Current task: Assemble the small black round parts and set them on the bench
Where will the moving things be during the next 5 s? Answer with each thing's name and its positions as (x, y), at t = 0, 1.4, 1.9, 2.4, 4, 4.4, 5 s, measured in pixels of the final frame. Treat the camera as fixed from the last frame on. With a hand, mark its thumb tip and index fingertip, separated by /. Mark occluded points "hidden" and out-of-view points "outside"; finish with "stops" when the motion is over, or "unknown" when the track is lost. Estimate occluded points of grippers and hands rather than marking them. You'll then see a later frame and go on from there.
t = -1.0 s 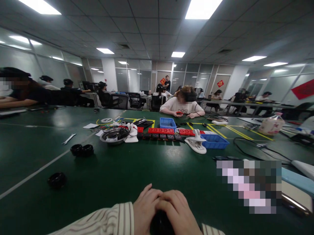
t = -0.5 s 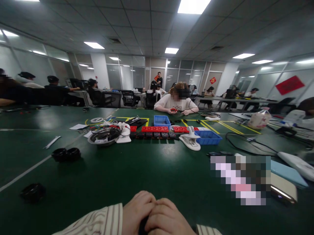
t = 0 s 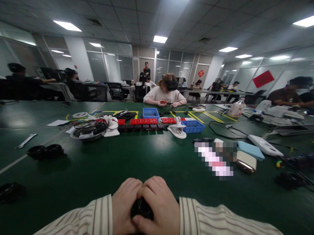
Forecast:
black threaded round fitting: (140, 211) (134, 217) (138, 217) (141, 218) (141, 219) (134, 216) (140, 215)
black ring nut: (142, 208) (136, 214) (140, 215) (143, 216) (143, 216) (136, 216) (142, 211)
left hand: (146, 219)/(144, 202) outside/(148, 203) (145, 233)/(147, 206) unknown
right hand: (132, 221)/(138, 202) (137, 225)/(130, 219) (135, 226)/(132, 216) outside/(132, 207) outside/(132, 209) (133, 228)/(132, 219) outside/(136, 203)

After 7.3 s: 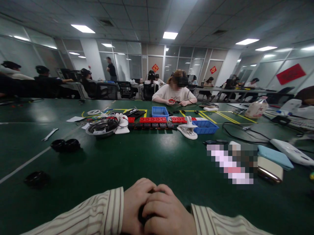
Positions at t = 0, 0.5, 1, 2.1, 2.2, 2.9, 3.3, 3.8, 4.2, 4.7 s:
black threaded round fitting: (142, 215) (153, 217) hidden (149, 218) (153, 215) (142, 213) (153, 210) (142, 214) (150, 208) (144, 215)
black ring nut: (144, 213) (154, 215) hidden (152, 216) (155, 212) (143, 211) (156, 208) (144, 212) (153, 206) (147, 214)
left hand: outside/(157, 212) outside/(161, 202) outside/(161, 195) unknown
right hand: outside/(145, 230) outside/(149, 207) outside/(139, 224) outside/(142, 208) outside/(145, 203) (142, 233)/(139, 226) (155, 228)/(148, 200) (145, 225)/(143, 216) (151, 227)/(146, 200) (146, 231)/(143, 215)

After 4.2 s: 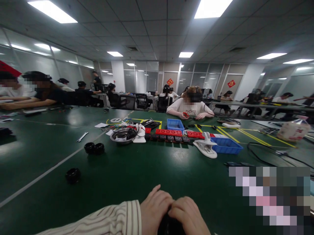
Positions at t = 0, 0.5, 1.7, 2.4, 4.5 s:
black threaded round fitting: (169, 228) (162, 232) outside (160, 204) hidden
black ring nut: (172, 226) (166, 234) outside (184, 192) (176, 197)
left hand: (174, 229)/(175, 208) outside/(174, 225) outside/(178, 217) (159, 217)/(168, 196) unknown
right hand: outside/(166, 216) outside/(163, 233) outside/(166, 226) (179, 191)/(178, 186) (172, 200)/(171, 188)

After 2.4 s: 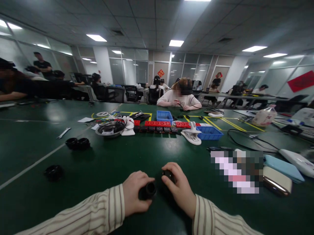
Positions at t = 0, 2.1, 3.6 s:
black threaded round fitting: (149, 190) hidden (61, 154)
black ring nut: (168, 176) (162, 182) (45, 145)
right hand: (164, 176)/(163, 172) (158, 184)/(158, 175) (163, 177)/(163, 176)

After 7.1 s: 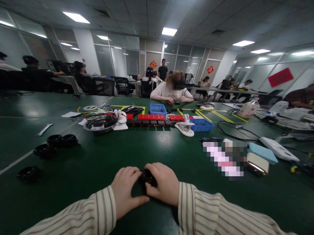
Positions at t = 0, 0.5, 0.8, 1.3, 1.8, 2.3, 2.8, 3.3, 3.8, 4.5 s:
black round fitting with nut: (148, 178) (150, 166) (146, 172) (150, 172) (146, 180) (149, 177) (147, 184) (150, 181) (147, 182) (145, 181)
left hand: (148, 198)/(143, 178) (147, 175)/(151, 167) (150, 180)/(151, 168) (150, 181)/(150, 168) (152, 194)/(156, 165) (151, 188)/(152, 172) (152, 197)/(157, 164) (153, 191)/(151, 174) (153, 198)/(156, 169) (150, 196)/(153, 179)
right hand: (149, 184)/(144, 172) (145, 173)/(146, 162) (152, 183)/(146, 182) (144, 176)/(148, 166) (152, 192)/(142, 189) (146, 180)/(145, 173) (148, 197)/(139, 190) (148, 184)/(149, 175) (151, 196)/(144, 183) (155, 195)/(149, 192)

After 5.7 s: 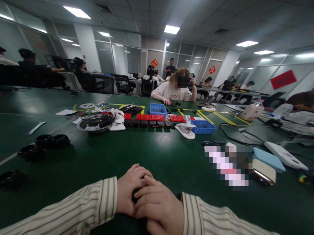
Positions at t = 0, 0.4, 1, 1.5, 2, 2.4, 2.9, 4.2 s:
black round fitting with nut: (137, 195) (148, 196) (139, 195) (147, 196) (138, 196) (150, 195) (139, 196) (148, 198)
left hand: (144, 216)/(153, 189) (153, 220)/(153, 182) (146, 210)/(153, 192) (153, 219)/(151, 185) (146, 217)/(153, 192) (152, 224)/(151, 182) (144, 215)/(150, 194) (149, 228)/(153, 185)
right hand: (147, 219)/(136, 224) (146, 198)/(148, 177) (145, 225)/(139, 227) (133, 216)/(146, 189) (148, 226)/(138, 224) (152, 211)/(151, 184) (150, 218)/(143, 219) (142, 229)/(143, 189)

